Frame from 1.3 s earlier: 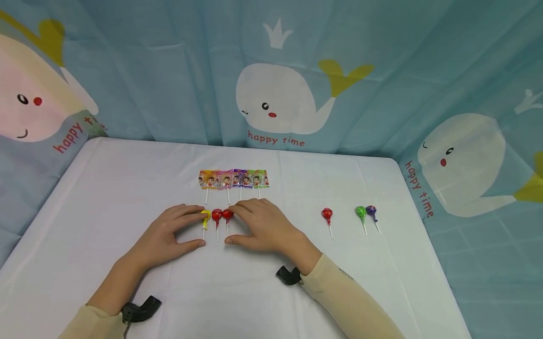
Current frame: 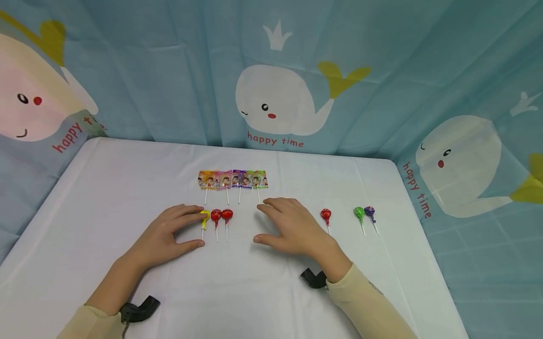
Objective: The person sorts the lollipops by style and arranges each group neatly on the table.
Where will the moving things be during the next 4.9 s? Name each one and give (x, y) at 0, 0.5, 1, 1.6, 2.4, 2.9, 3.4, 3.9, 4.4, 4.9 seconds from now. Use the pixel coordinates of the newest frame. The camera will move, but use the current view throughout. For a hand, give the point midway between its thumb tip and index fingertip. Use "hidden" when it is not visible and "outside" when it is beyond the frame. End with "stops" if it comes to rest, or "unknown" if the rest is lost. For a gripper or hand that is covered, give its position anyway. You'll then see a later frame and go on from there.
red round lollipop: (326, 218) (326, 218) (326, 218) (326, 218) (326, 218) (326, 218) (326, 218) (326, 218) (321, 216) (315, 214)
right hand: (250, 225) (262, 225) (274, 222) (290, 219) (309, 219) (316, 224) (320, 225) (319, 226) (314, 223) (306, 221)

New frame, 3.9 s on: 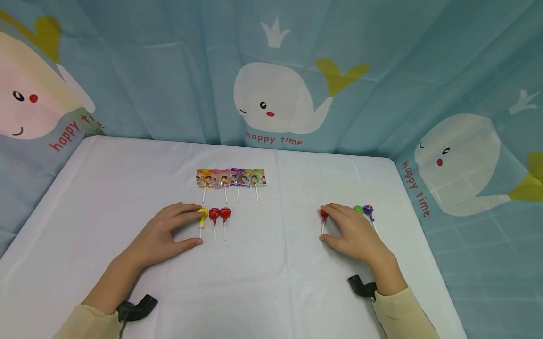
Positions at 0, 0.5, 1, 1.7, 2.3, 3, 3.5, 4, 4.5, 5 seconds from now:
red round lollipop: (324, 217) (319, 215) (313, 212) (301, 214) (294, 213) (282, 214) (272, 214) (265, 215) (258, 215) (252, 216)
right hand: (317, 224) (313, 222) (305, 220) (294, 222) (287, 222) (275, 222) (264, 223) (258, 224) (251, 224) (245, 224)

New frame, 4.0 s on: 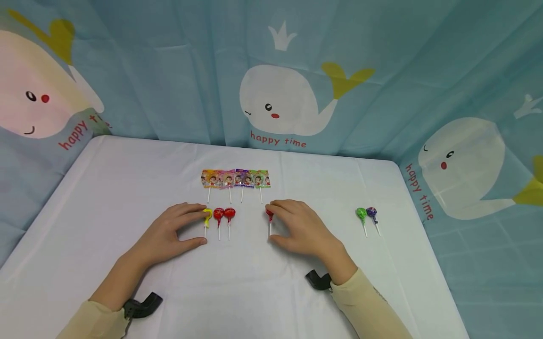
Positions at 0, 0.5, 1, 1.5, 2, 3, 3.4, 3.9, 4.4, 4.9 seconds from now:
red round lollipop: (270, 216) (263, 215) (257, 216) (252, 217) (247, 217) (241, 218) stops
right hand: (262, 224) (255, 224) (250, 225) (244, 225) (240, 226) (233, 226) (233, 226) (233, 226) (238, 224) (246, 221)

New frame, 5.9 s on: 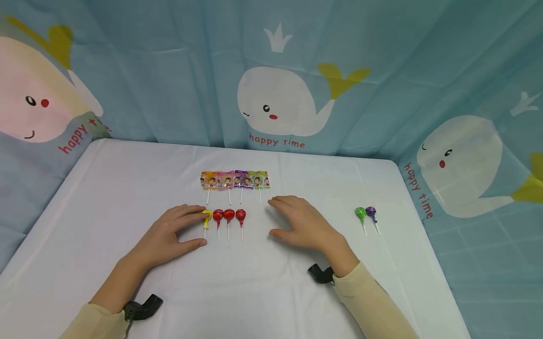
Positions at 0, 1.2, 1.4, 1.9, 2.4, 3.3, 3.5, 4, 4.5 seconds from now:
right hand: (264, 219) (292, 221) (297, 221) (309, 220) (319, 221) (334, 220) (338, 219) (350, 220) (358, 223)

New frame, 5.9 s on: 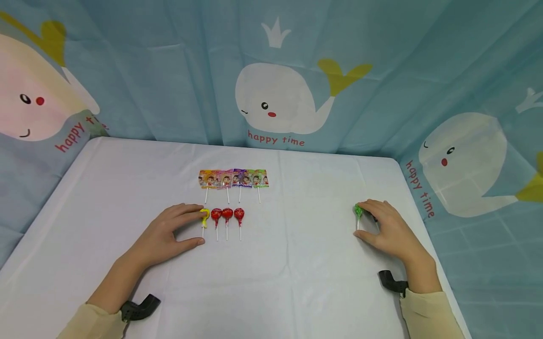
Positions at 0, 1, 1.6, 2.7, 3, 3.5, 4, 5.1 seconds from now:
green round lollipop: (358, 213) (343, 206) (330, 204) (309, 203) (302, 202) (289, 205) (278, 208) (253, 215)
right hand: (354, 221) (337, 215) (324, 213) (302, 211) (295, 211) (281, 214) (270, 218) (246, 224)

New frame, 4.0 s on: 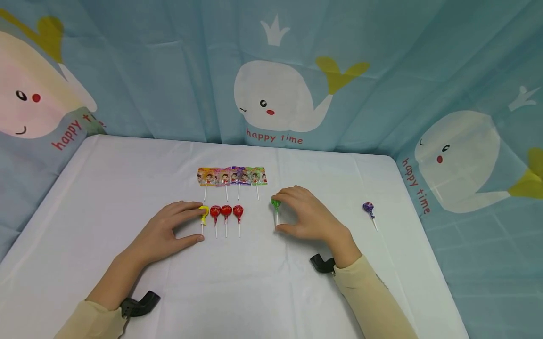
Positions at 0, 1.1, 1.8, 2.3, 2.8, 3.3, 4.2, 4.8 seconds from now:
green round lollipop: (277, 205) (252, 212) stops
right hand: (269, 215) (245, 222) (242, 223) (241, 224) (242, 223) (255, 221) (280, 216) (295, 217)

